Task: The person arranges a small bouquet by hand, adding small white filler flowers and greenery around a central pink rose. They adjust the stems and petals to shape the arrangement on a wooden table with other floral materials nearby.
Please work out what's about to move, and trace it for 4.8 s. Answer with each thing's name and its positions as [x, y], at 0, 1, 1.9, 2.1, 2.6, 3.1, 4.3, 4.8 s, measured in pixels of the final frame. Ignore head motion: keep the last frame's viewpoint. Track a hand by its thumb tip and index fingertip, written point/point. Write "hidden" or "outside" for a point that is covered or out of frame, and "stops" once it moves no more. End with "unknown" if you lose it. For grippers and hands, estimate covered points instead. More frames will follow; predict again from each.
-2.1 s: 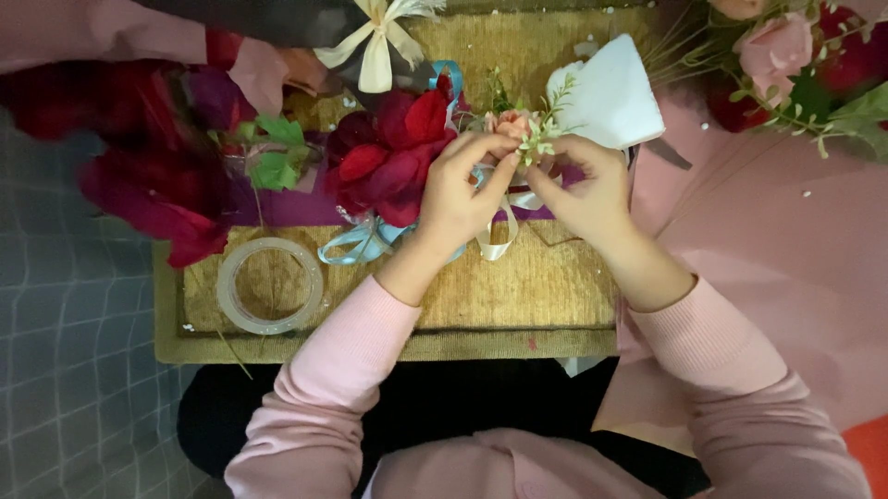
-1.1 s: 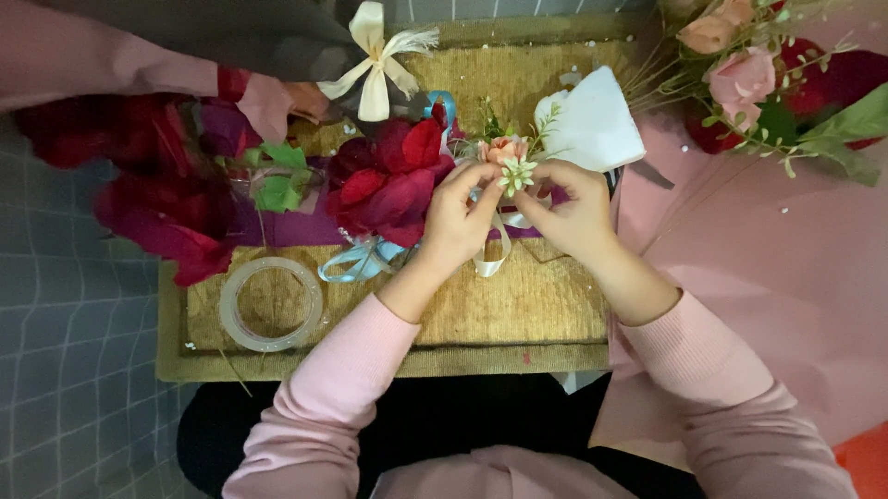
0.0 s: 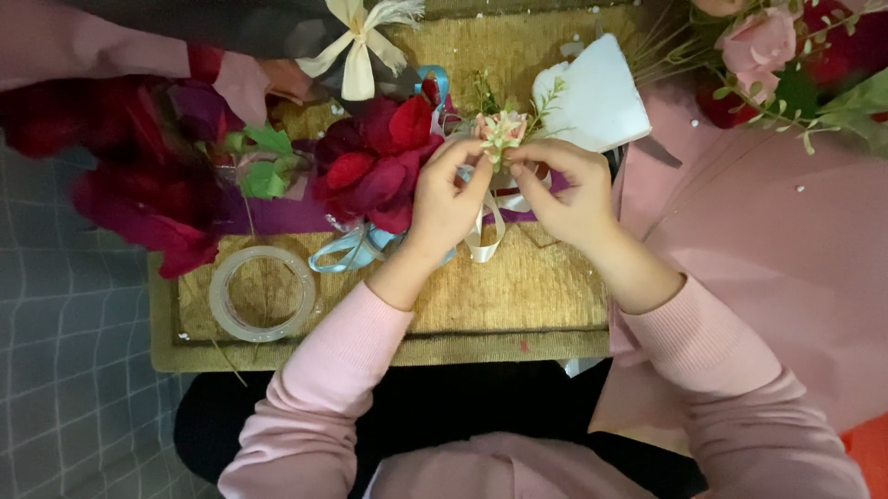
left hand: [489, 157]/[497, 152] [493, 160]/[498, 152] [491, 171]/[499, 169] [496, 170]/[504, 170] [497, 164]/[501, 164] [502, 169]/[507, 154] [509, 175]/[508, 168] [508, 173]/[508, 168]
right hand: [512, 161]/[504, 157] [503, 169]/[497, 157] [508, 174]/[510, 168] [509, 170]/[511, 166] [517, 163]/[516, 161] [515, 154]/[519, 151] [510, 161]/[509, 149] [523, 154]/[521, 150]

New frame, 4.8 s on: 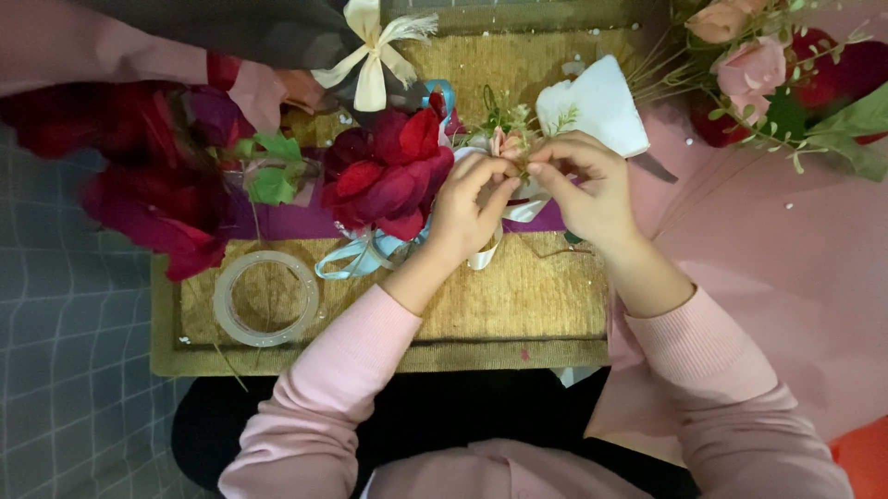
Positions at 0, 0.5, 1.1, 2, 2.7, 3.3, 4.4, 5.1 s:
right hand: [531, 163]/[529, 159] [554, 150]/[541, 157] [530, 175]/[521, 168] [528, 165]/[534, 152] [521, 166]/[519, 159] [525, 170]/[519, 163] [534, 162]/[534, 159] [542, 156]/[533, 156]

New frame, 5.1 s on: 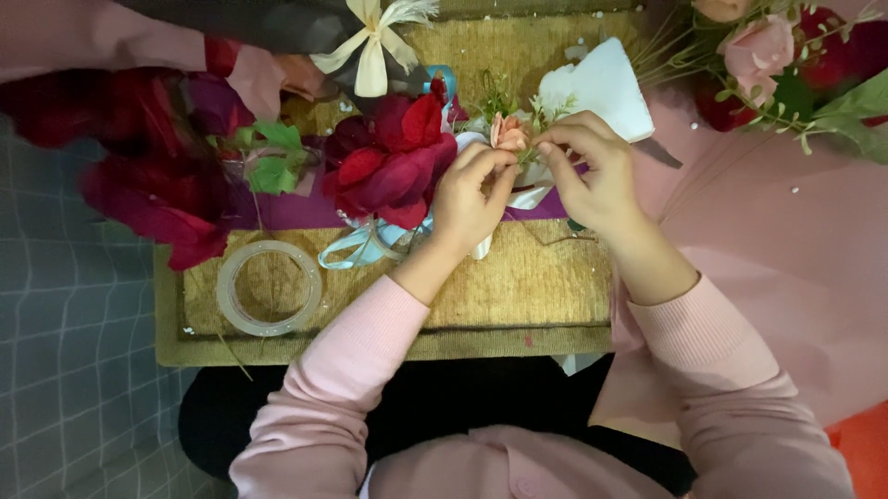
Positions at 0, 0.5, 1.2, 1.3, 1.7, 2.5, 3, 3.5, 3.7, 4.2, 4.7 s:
right hand: [545, 139]/[535, 139] [545, 142]/[539, 140] [546, 140]/[536, 140] [549, 136]/[537, 137] [577, 128]/[575, 122] [532, 162]/[528, 150] [540, 151]/[533, 143] [545, 141]/[540, 134] [540, 145]/[541, 137] [536, 151]/[541, 142] [547, 141]/[539, 135]

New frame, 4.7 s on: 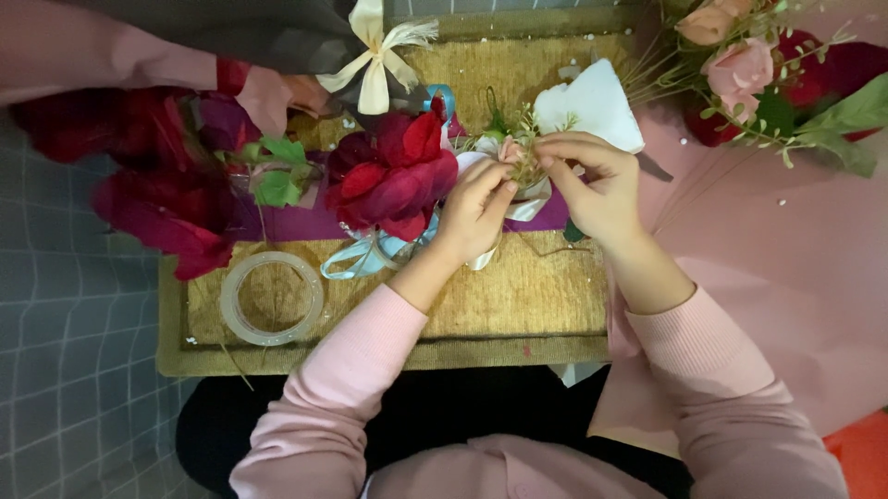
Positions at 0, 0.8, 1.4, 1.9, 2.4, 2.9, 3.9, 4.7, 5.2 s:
right hand: [541, 155]/[534, 149] [556, 151]/[571, 145] [537, 162]/[548, 153] [540, 157]/[557, 158] [543, 158]/[566, 159] [537, 154]/[565, 157] [538, 160]/[566, 165] [527, 166]/[560, 177] [529, 164]/[554, 183]

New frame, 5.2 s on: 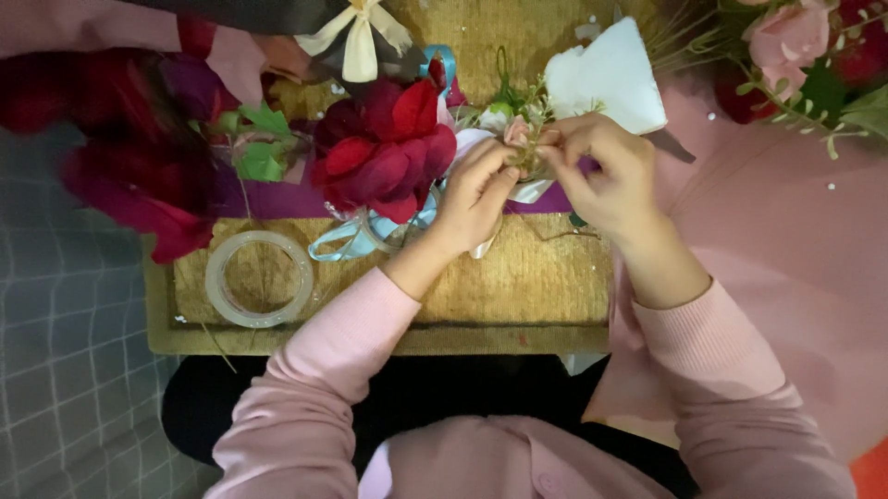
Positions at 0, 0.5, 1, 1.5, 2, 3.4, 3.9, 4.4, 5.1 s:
right hand: [540, 140]/[566, 164] [550, 136]/[578, 156] [541, 144]/[571, 163] [551, 132]/[577, 151] [551, 136]/[569, 149] [550, 140]/[587, 158] [562, 124]/[583, 149] [547, 138]/[580, 146] [554, 137]/[575, 157]

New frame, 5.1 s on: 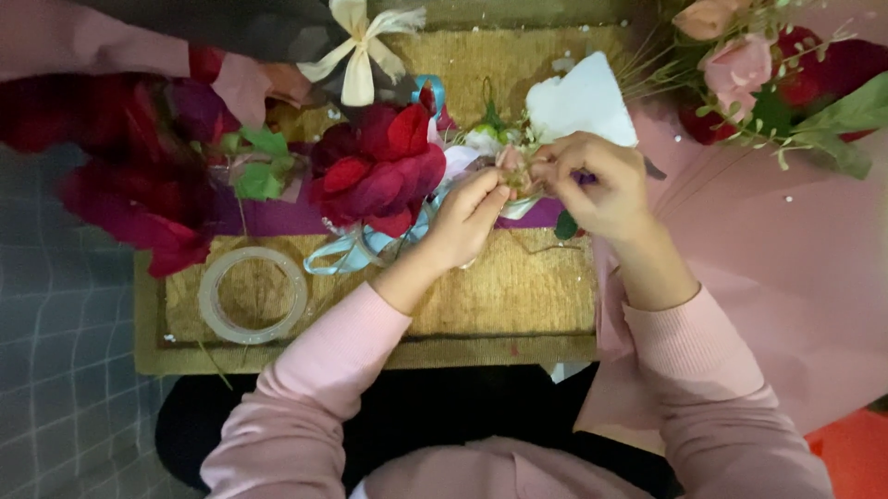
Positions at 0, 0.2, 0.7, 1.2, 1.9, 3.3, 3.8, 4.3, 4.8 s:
small bouquet of pink rose and white filler sprigs: [513, 165] [514, 167] [514, 177] [513, 182] [515, 185] [517, 192] stops
left hand: [505, 186]/[514, 199] [500, 187]/[508, 203] [498, 190]/[503, 210] [494, 190]/[501, 206] [497, 193]/[504, 207] [496, 199]/[494, 218] [497, 197]/[502, 214] [500, 198]/[508, 214] [504, 197]/[511, 213]
right hand: [538, 161]/[558, 179] [545, 165]/[560, 169] [535, 173]/[548, 176] [531, 174]/[545, 173] [519, 183]/[539, 179] [525, 179]/[554, 179] [522, 181]/[549, 181] [512, 187]/[529, 180] [518, 182]/[545, 187]

